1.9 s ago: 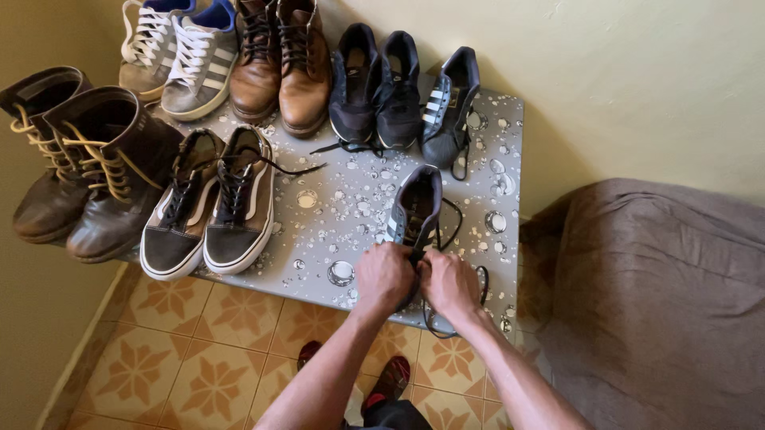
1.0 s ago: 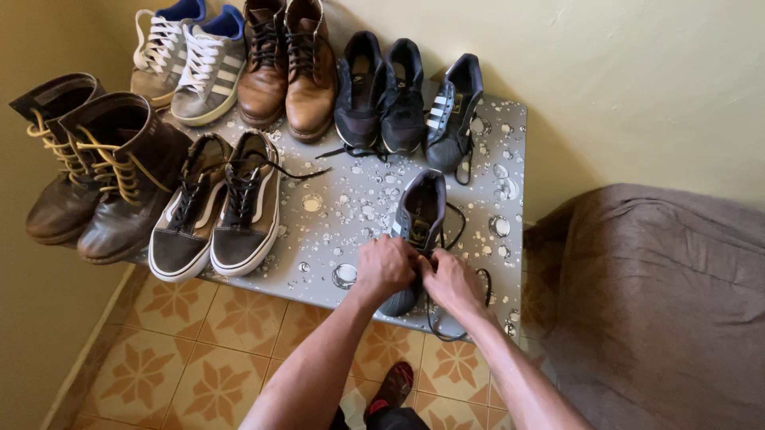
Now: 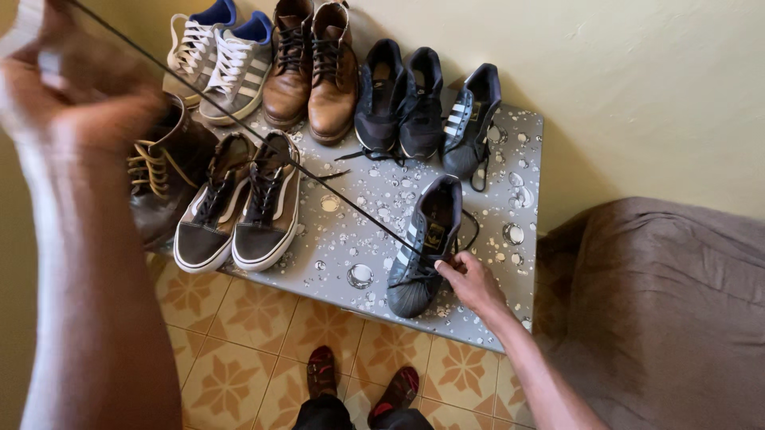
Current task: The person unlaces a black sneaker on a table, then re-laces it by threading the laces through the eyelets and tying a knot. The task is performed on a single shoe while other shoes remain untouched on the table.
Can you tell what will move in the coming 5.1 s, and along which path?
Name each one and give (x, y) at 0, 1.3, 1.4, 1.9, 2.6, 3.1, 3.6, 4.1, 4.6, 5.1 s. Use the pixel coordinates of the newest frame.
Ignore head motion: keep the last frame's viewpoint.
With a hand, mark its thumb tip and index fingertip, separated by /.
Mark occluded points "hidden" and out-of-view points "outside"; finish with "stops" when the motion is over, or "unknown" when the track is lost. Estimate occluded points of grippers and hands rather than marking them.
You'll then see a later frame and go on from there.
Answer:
black shoelace: (400, 239) (419, 253) (420, 253) (422, 256) (427, 255) (426, 256) (432, 261) (427, 265) (429, 268) (438, 265)
left hand: (48, 15)/(45, 34) (411, 256)/(405, 250) (406, 257)/(404, 244) (403, 251)/(404, 239) (310, 170)/(327, 172) (319, 151)/(313, 124) (394, 269)/(393, 254) (410, 276)/(399, 256) (415, 286)/(399, 248) (434, 273)/(432, 256)
right hand: (439, 266)/(452, 272) (435, 260)/(438, 254) (433, 259)/(437, 251) (435, 261)/(442, 259) (685, 240)/(677, 246) (704, 258)/(702, 242) (475, 280)/(469, 257) (438, 269)/(447, 270) (466, 265)/(476, 255) (455, 267)/(457, 265)

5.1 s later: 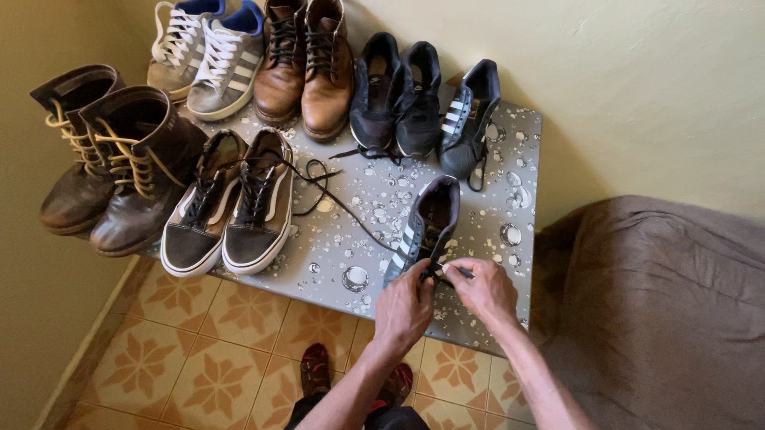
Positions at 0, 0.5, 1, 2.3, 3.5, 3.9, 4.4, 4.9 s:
black sneaker with white stripes: (424, 244) (425, 244) (426, 243) (425, 243) (408, 268) stops
black shoelace: (432, 269) (434, 263) (436, 260) (430, 256) (390, 240) (386, 254) (414, 274) (423, 267)
left hand: (428, 279)/(426, 260) (421, 258)/(426, 252) (426, 256)/(433, 248) (421, 253)/(433, 249) (193, 54)/(188, 40) (320, 129)/(334, 131) (408, 270)/(413, 258) (419, 276)/(418, 269)
right hand: (448, 270)/(450, 269) (446, 264)/(447, 260) (446, 265)/(445, 268) (432, 251)/(441, 258) (434, 271)/(443, 279) (429, 269)/(433, 279) (451, 269)/(431, 253) (459, 262)/(435, 261)

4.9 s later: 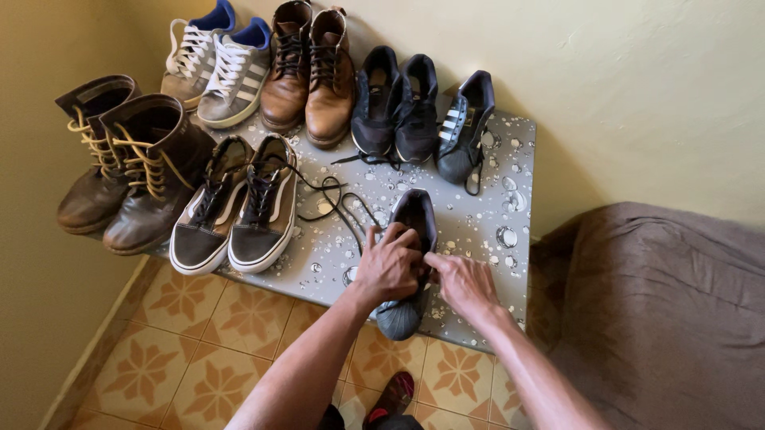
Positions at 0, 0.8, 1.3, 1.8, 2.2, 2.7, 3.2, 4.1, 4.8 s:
black shoelace: (421, 266) (412, 275) (396, 260) (402, 275) (403, 277) (404, 275) (400, 277) (387, 276) (379, 267)
left hand: (417, 274)/(416, 267) (420, 276)/(405, 244) (370, 233)/(360, 246) (389, 271)/(379, 296) (391, 269)/(386, 284) (341, 216)/(361, 229) (297, 81)/(328, 115) (344, 284)/(344, 316) (351, 264)/(347, 293)
right hand: (456, 262)/(433, 261) (447, 272)/(426, 266) (416, 276)/(414, 264) (431, 268)/(427, 231) (442, 243)/(437, 195) (491, 176)/(507, 142) (500, 213)/(505, 203) (452, 207)/(443, 192) (366, 272)/(364, 278)

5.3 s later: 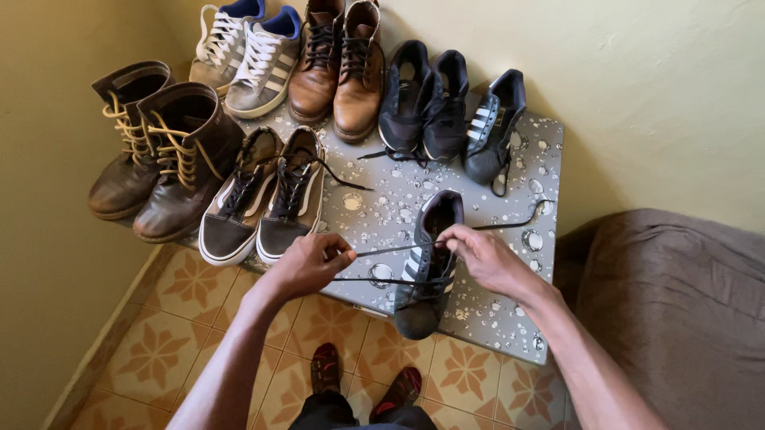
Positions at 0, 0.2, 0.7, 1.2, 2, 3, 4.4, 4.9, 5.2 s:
left hand: (354, 256)/(345, 256) (375, 270)/(369, 246) (416, 281)/(414, 275) (413, 277)/(407, 278) (417, 274)/(406, 276) (419, 270)/(414, 279) (415, 273)/(419, 283) (423, 271)/(406, 271) (426, 316)/(367, 255)
right hand: (448, 244)/(439, 241) (446, 260)/(443, 264) (432, 281)/(419, 268) (442, 265)/(441, 259) (433, 271)/(432, 263) (428, 270)/(427, 266) (428, 272)/(426, 269) (431, 267)/(427, 268) (439, 269)/(429, 275)

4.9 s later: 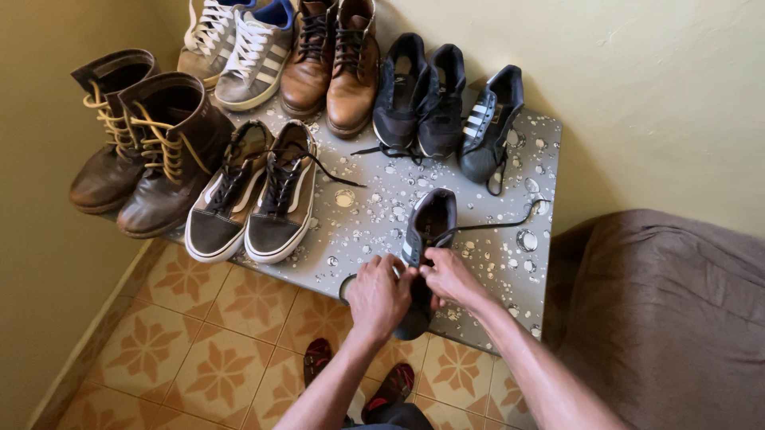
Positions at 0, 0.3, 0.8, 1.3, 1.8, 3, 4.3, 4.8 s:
black sneaker with white stripes: (424, 263) (422, 265) (427, 262) (424, 261) (427, 260) (428, 257) (435, 253) (439, 251)
black shoelace: (420, 277) (413, 279) (425, 269) (453, 244) (456, 245) (433, 261) (449, 251) (472, 253)
left hand: (415, 271)/(398, 271) (418, 317)/(359, 254) (413, 314)/(342, 255) (412, 314)/(347, 256) (411, 312)/(377, 254) (408, 300)/(388, 267) (421, 293)/(402, 268) (431, 274)/(421, 231)
right hand: (425, 267)/(420, 267) (432, 269)/(422, 274) (474, 249)/(461, 249) (653, 157)/(649, 153) (641, 162)/(638, 147) (427, 264)/(433, 263) (457, 249)/(464, 242) (721, 198)/(698, 212)

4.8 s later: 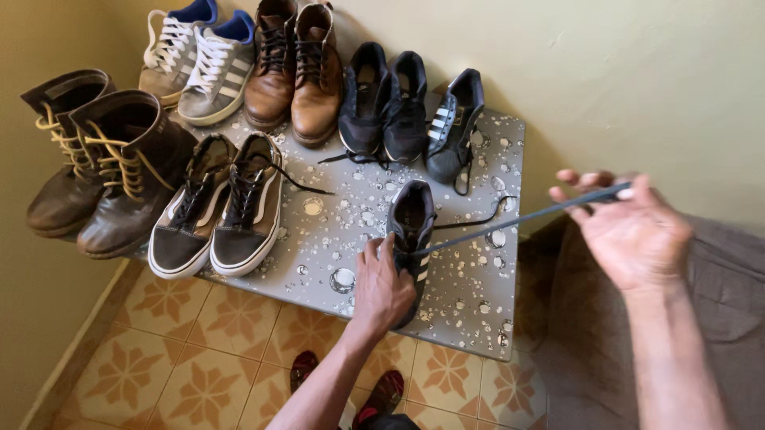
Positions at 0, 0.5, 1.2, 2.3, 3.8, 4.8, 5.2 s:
black shoelace: (430, 248) (433, 257) (415, 256) (401, 256) (398, 258) (400, 270) (401, 264)
left hand: (400, 274)/(387, 233) (420, 222)/(404, 229) (416, 215)/(407, 212) (286, 172)/(303, 185) (373, 263)/(376, 276) (390, 285)/(390, 267) (393, 255)/(390, 253)
right hand: (645, 180)/(629, 194) (579, 215)/(570, 227) (426, 282)/(442, 245) (441, 258)/(447, 261) (424, 265)/(420, 259) (400, 263)/(406, 277) (410, 239)/(412, 243)

